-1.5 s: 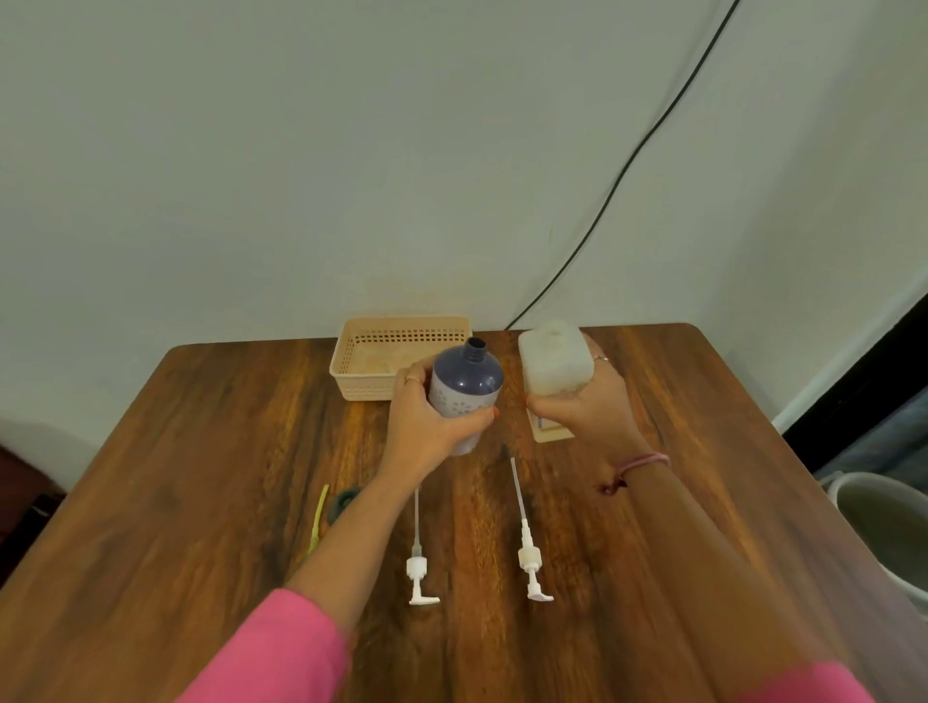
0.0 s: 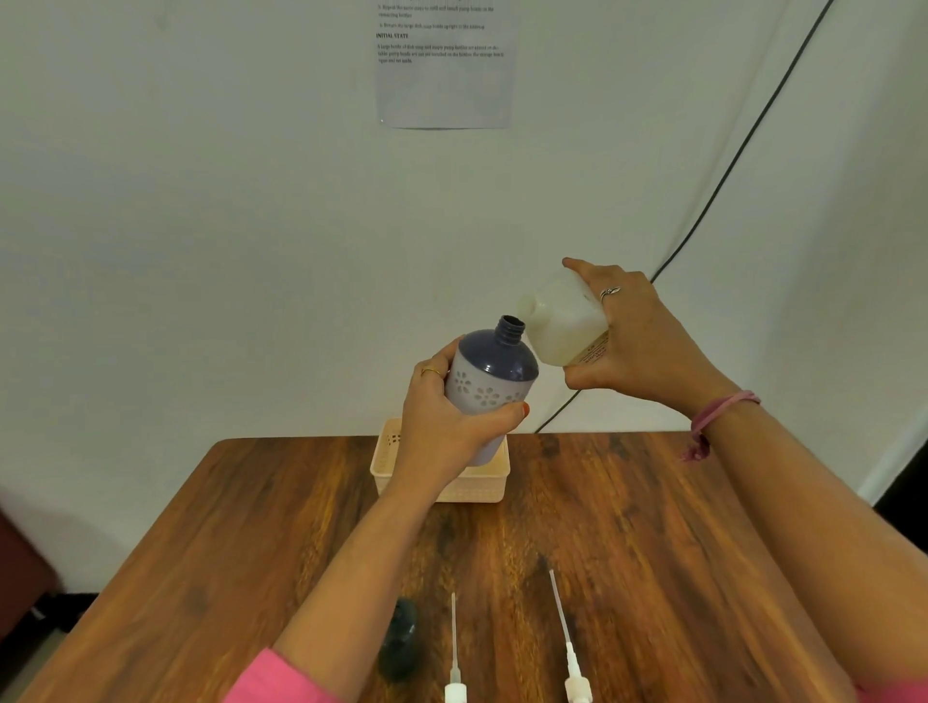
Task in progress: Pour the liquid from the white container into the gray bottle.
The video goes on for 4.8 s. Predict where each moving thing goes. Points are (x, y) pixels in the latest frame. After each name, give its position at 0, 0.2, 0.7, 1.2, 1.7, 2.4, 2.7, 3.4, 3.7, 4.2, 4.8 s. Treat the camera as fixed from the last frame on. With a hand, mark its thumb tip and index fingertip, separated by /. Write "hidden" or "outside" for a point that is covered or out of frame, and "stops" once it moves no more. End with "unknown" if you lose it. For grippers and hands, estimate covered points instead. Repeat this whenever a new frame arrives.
left hand: (526, 405)/(472, 339) (526, 405)/(472, 340) (531, 411)/(476, 344) (532, 409)/(476, 344) (532, 413)/(477, 346) (535, 411)/(481, 346) (535, 416)/(481, 349) (537, 418)/(484, 354) stops
right hand: (565, 376)/(570, 262) (570, 373)/(571, 259) (575, 372)/(573, 256) (577, 367)/(573, 252) stops

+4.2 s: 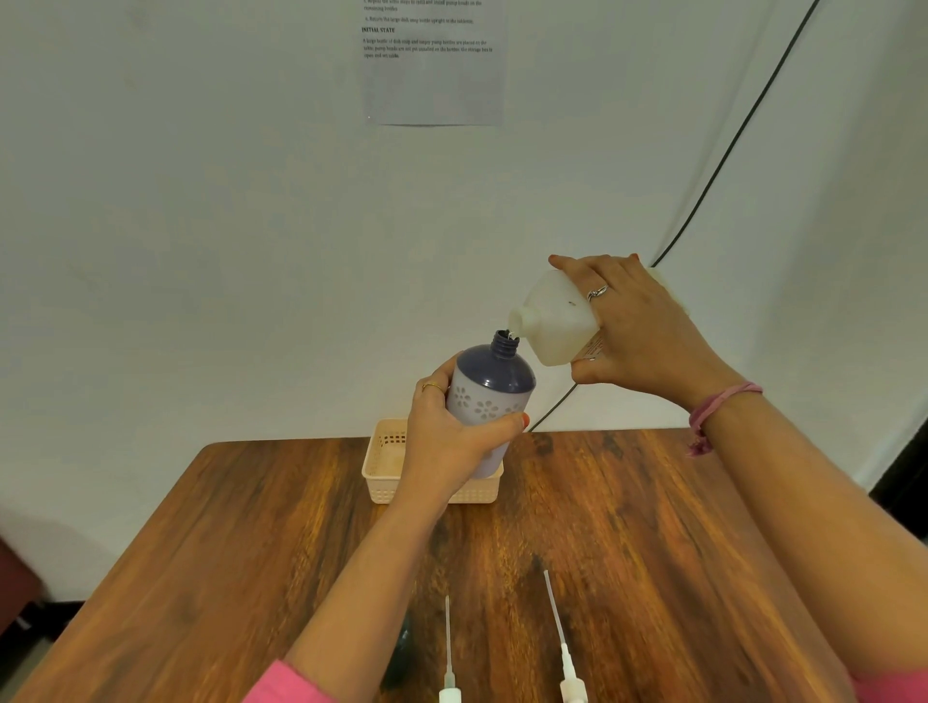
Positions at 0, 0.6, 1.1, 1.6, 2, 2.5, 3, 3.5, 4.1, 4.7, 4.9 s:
white square plastic container: (573, 316) (575, 311) (573, 314) (573, 317) (573, 317) (573, 320) (573, 322) (577, 326) (579, 338) (605, 360) (631, 387)
gray bottle with dark purple top: (489, 400) (490, 403) (490, 405) (491, 407) (490, 409) (491, 412) (491, 414) (492, 418) (493, 425) (517, 438) (524, 455)
left hand: (528, 422)/(473, 357) (530, 422)/(473, 358) (528, 423)/(475, 359) (530, 425)/(476, 362) (531, 427)/(476, 364) (531, 428)/(476, 366) (531, 430)/(476, 369) (533, 432)/(475, 370) (535, 440)/(475, 377) (559, 451)/(496, 391) (564, 469)/(505, 409)
right hand: (574, 372)/(560, 262) (575, 369)/(561, 261) (575, 371)/(558, 260) (576, 374)/(557, 263) (576, 373)/(557, 262) (576, 375)/(556, 265) (575, 378)/(555, 267) (579, 380)/(558, 270) (581, 391)/(565, 280) (592, 417)/(597, 308) (608, 429)/(618, 340)

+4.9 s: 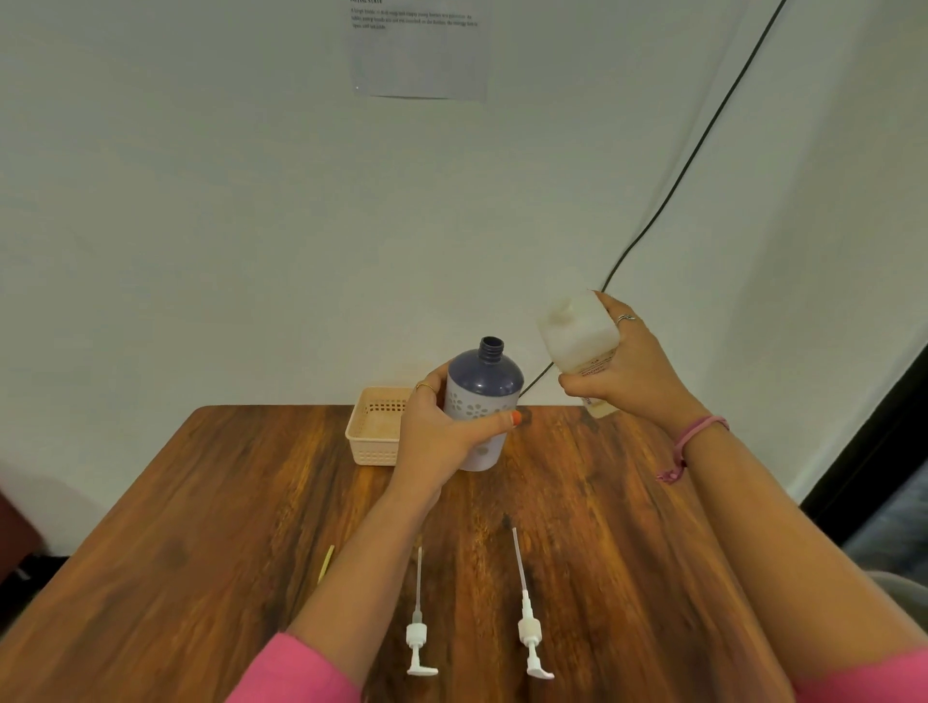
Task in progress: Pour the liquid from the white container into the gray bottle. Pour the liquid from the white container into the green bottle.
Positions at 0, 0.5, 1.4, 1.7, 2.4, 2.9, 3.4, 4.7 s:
white square plastic container: (583, 345) (606, 428) (598, 507) (598, 509) (565, 498) (539, 491) (526, 445) (508, 267)
gray bottle with dark purple top: (481, 403) (493, 485) (484, 576) stops
translucent green bottle: (370, 583) (370, 583) (370, 583) (370, 583) (370, 583) (361, 576) (377, 486) (418, 312)
left hand: (516, 416)/(467, 363) (519, 505)/(471, 455) (510, 597)/(464, 551) (512, 598)/(463, 551) (398, 575)/(344, 525) (388, 597)/(337, 548) (404, 508)/(370, 459) (458, 339)/(413, 268)
right hand: (560, 384)/(573, 302) (581, 455)/(603, 388) (577, 533)/(600, 471) (576, 535)/(600, 473) (543, 522)/(566, 464) (515, 509)/(545, 459) (501, 467)/(529, 410) (497, 319)/(496, 211)

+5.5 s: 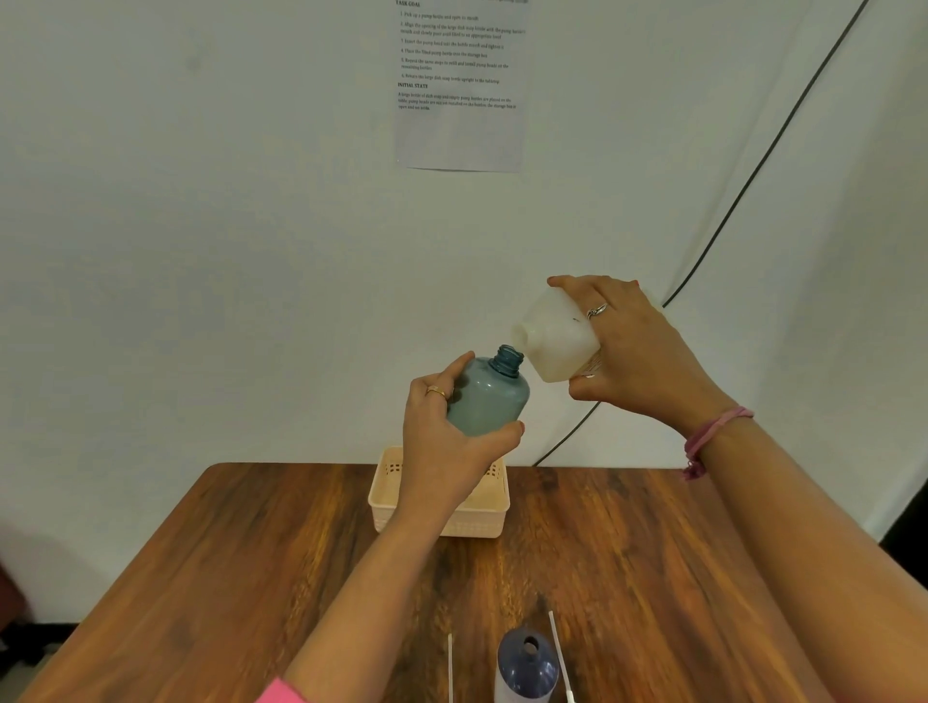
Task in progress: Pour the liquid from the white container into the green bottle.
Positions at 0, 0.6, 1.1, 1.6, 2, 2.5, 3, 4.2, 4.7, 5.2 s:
right hand: (571, 386)/(556, 283) (577, 382)/(560, 279) (575, 380)/(557, 276) (575, 374)/(553, 273) (575, 372)/(553, 272) (574, 370)/(551, 270) stops

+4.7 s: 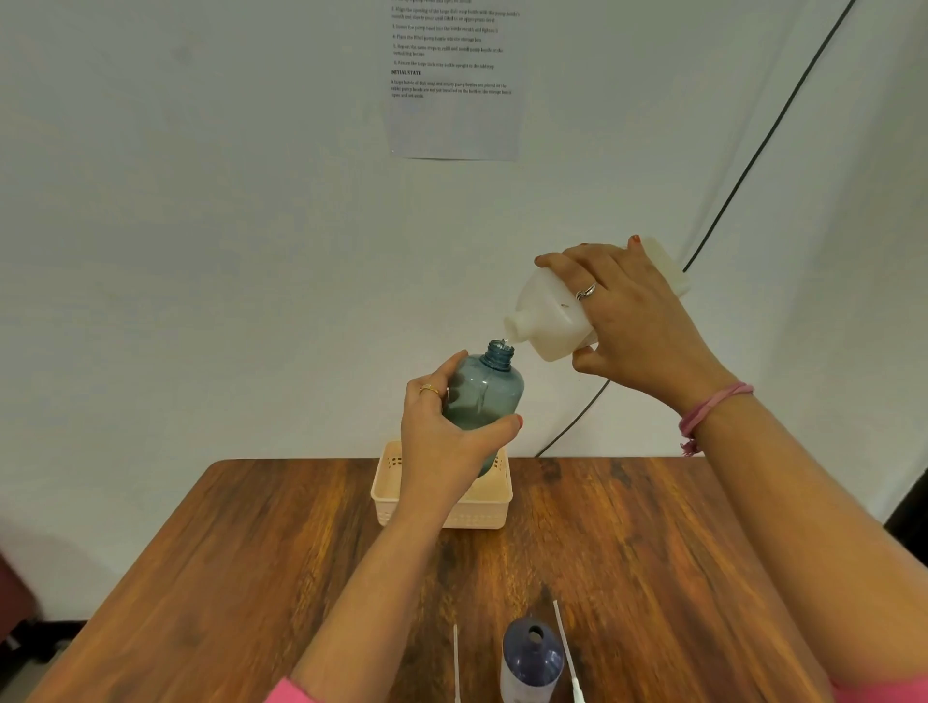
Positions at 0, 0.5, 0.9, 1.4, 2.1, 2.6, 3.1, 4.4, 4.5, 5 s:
right hand: (578, 355)/(546, 260) (579, 355)/(546, 262) (579, 355)/(543, 264) (579, 352)/(544, 261) (581, 348)/(546, 263) (581, 343)/(541, 263) (578, 343)/(537, 263) (575, 337)/(529, 267) (575, 336)/(529, 268) (569, 331)/(525, 267)

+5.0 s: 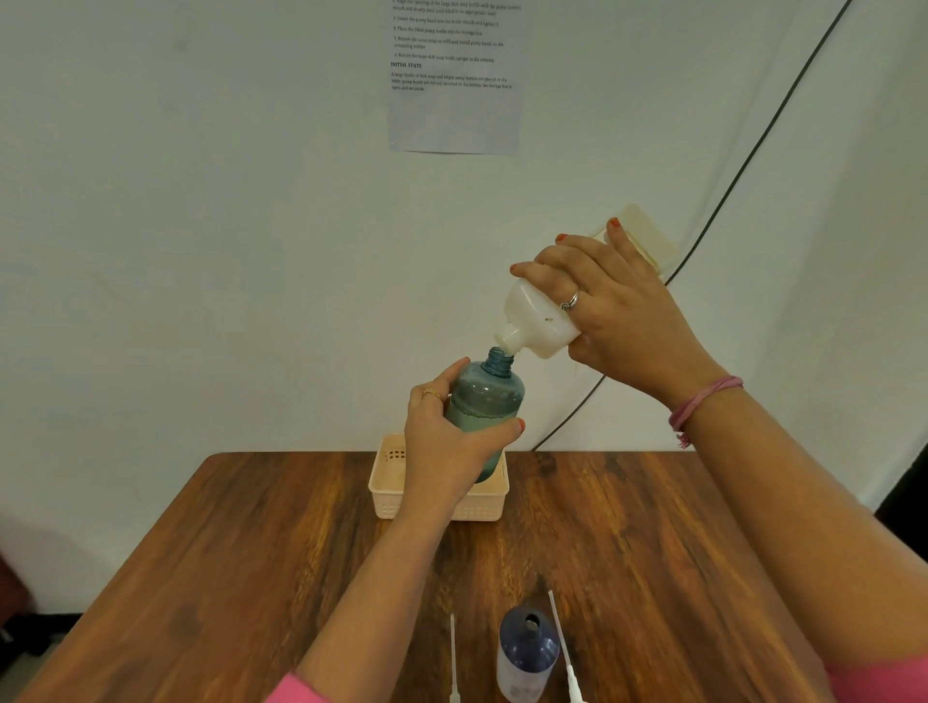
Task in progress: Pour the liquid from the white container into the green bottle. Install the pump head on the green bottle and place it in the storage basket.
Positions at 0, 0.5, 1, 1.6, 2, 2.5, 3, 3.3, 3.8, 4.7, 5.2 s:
white square plastic container: (567, 294) (566, 290) (566, 289) (564, 290) (555, 308) (542, 357) (565, 454) (567, 496) (594, 541) (630, 628) (637, 641)
translucent green bottle: (484, 409) (484, 410) (483, 413) (483, 418) (477, 421) (467, 435) (430, 513) (415, 568) (397, 632) (397, 658) (398, 652)
left hand: (525, 424)/(472, 358) (523, 423)/(470, 357) (524, 428)/(471, 362) (523, 433)/(470, 365) (515, 435)/(461, 371) (499, 450)/(448, 392) (459, 531)/(417, 475) (440, 590)/(401, 538) (428, 648)/(385, 603) outside/(351, 633) outside/(332, 669)
right hand: (569, 324)/(526, 260) (564, 313)/(520, 257) (566, 300)/(520, 261) (562, 299)/(513, 265) (561, 328)/(516, 271) (539, 402)/(530, 309) (536, 480)/(567, 402) (544, 524)/(576, 449) (565, 563)/(605, 501) (608, 656)/(647, 601) (619, 688)/(673, 624)

